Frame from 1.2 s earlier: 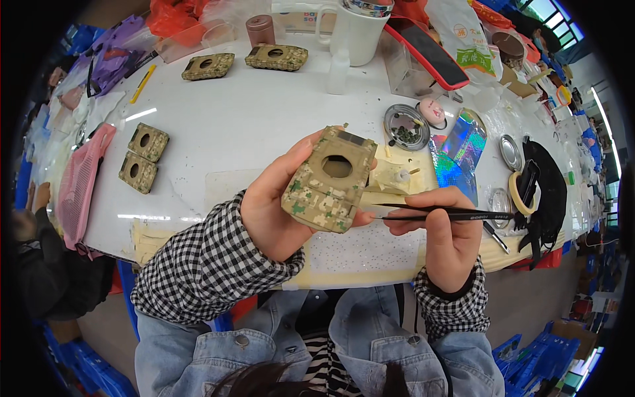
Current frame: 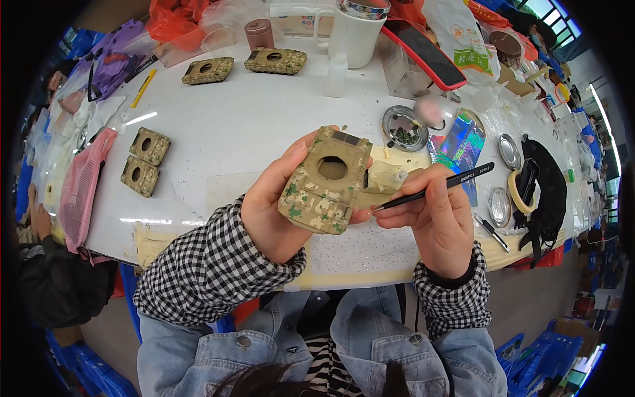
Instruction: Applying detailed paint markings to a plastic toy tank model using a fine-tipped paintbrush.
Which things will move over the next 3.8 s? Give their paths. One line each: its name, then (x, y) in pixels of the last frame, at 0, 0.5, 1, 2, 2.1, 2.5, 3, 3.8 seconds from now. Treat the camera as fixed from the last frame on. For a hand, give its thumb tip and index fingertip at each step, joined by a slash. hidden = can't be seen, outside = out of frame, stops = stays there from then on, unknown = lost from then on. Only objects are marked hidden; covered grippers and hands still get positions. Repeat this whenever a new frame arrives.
black fine-tipped tweezers: (437, 187) (435, 186) (435, 186) (450, 185) (448, 186) (446, 186) stops
left hand: (293, 140)/(337, 128) (295, 140)/(337, 129) (295, 140)/(339, 130) (302, 140)/(346, 143) stops
right hand: (441, 176)/(406, 188) (438, 177)/(404, 191) (436, 178)/(404, 191) (405, 194)/(382, 182) (406, 195)/(380, 184) stops

